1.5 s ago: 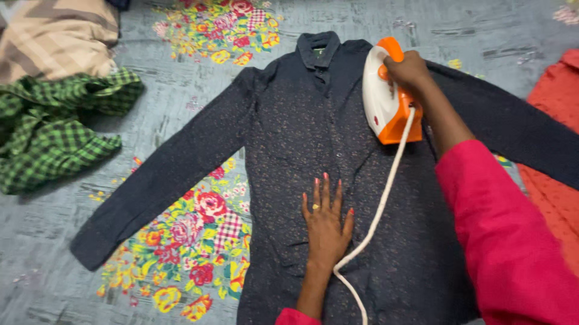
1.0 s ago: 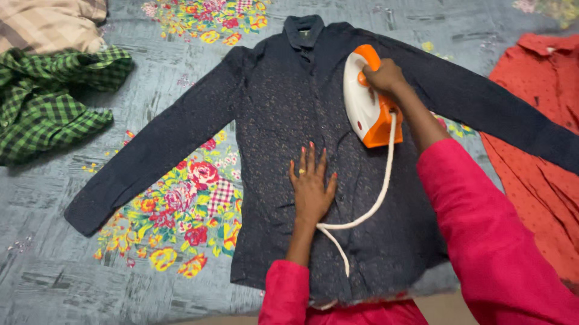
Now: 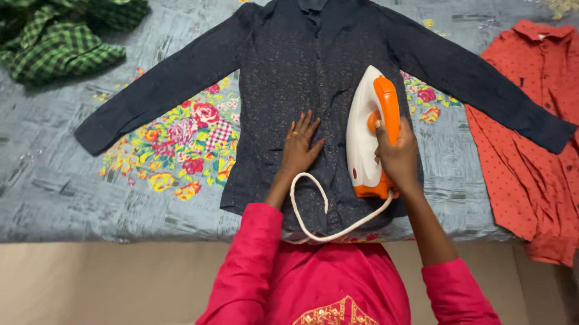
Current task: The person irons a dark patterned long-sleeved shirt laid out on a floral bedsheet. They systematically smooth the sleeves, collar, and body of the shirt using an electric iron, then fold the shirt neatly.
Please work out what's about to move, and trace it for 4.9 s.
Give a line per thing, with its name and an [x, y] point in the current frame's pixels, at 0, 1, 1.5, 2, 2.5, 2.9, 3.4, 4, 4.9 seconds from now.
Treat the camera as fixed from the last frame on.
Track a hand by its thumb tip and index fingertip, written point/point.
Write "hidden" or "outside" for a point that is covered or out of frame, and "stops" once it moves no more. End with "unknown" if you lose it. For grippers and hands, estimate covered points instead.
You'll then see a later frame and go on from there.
white and orange electric iron: [373, 134] [299, 119] outside outside outside outside stops
dark navy patterned long-sleeved shirt: [321, 108] [321, 108] [321, 108] [321, 108] [321, 108] [321, 108] [321, 108] [321, 108] [305, 82]
left hand: [323, 141]/[317, 118] [274, 166]/[260, 135] outside outside outside [137, 169]/[80, 164] [273, 121]/[256, 93] [166, 108]/[157, 109] [73, 89]/[77, 75]
right hand: [377, 123]/[383, 128] [322, 200]/[325, 178] [313, 171]/[314, 159] [309, 172]/[310, 160] [306, 172]/[305, 164] [304, 175]/[304, 166] [290, 125]/[294, 116] [252, 92]/[254, 68] [251, 89]/[251, 72]

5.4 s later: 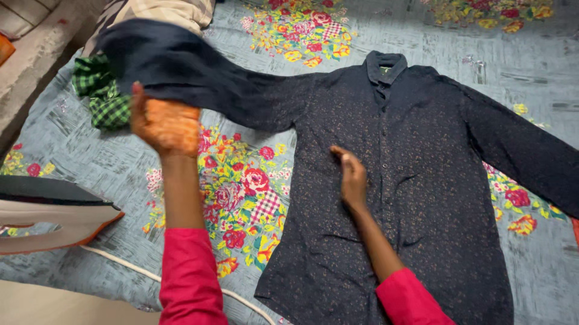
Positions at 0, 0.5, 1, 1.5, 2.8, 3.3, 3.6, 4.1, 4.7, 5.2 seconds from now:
left hand: [131, 87]/[150, 56] [345, 198]/[362, 184] [339, 232]/[338, 199] [332, 212]/[318, 182] [348, 190]/[328, 165] [354, 182]/[330, 156] [352, 175]/[329, 149] [344, 175]/[330, 150] [343, 208]/[333, 181] [356, 250]/[346, 217]
right hand: [346, 154]/[335, 148] [398, 162]/[371, 146] [356, 173]/[355, 158] [352, 246]/[362, 212] [353, 180]/[353, 165] [334, 91]/[345, 84] [342, 76]/[347, 74] [330, 108]/[338, 86] [347, 205]/[342, 181] [378, 279]/[376, 247]

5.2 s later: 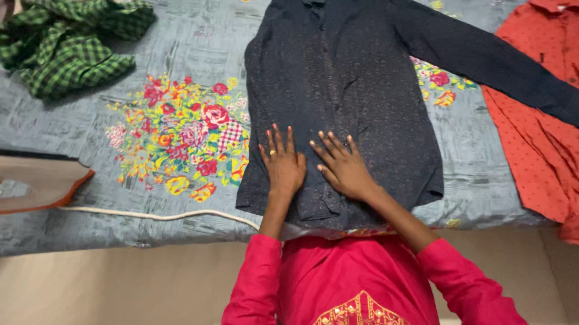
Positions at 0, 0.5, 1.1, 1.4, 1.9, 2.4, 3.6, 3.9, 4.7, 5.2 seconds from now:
dark navy patterned long-sleeved shirt: [335, 104] [335, 104] [315, 110] [319, 110] [326, 103] [322, 105] [323, 110] stops
left hand: [301, 153]/[287, 127] [366, 135]/[354, 105] [365, 133]/[354, 105] [368, 133]/[359, 104] [364, 125]/[355, 103] [346, 130]/[329, 105] [364, 168]/[366, 134] [361, 223]/[337, 165] [336, 187]/[337, 179] [313, 90]/[298, 65]
right hand: [320, 168]/[314, 143] [369, 179]/[377, 151] [562, 90]/outside [563, 96]/outside [421, 45]/[413, 27] [386, 211]/[365, 199] [421, 175]/[434, 157] [380, 194]/[397, 177] [379, 175]/[395, 152] [329, 78]/[335, 54]

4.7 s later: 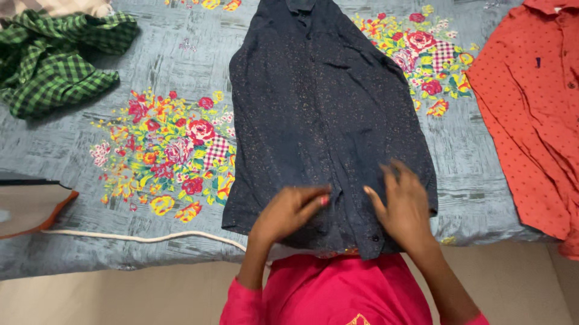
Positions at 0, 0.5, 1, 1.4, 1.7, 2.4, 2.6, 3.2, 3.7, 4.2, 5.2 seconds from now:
dark navy patterned long-sleeved shirt: [324, 119] [324, 119] [324, 119] [324, 119] [310, 117] [322, 153] [328, 170] [373, 170] [510, 161] [481, 165] [501, 173]
left hand: [321, 203]/[323, 194] [301, 100]/[286, 75] [283, 43]/[276, 22] [276, 20]/outside [273, 24]/[272, 1] [307, 93]/[304, 75] [317, 121]/[313, 102] [396, 116]/[398, 91] outside [525, 74]/[502, 84] [459, 142]/[439, 189]
right hand: [366, 190]/[383, 166] [318, 87]/[324, 63] [309, 44]/[311, 22] [298, 22]/[307, 2] [299, 18]/[301, 2] [335, 86]/[329, 66] [348, 112]/[342, 92] [460, 114]/[457, 80] outside outside [564, 155]/[528, 206]

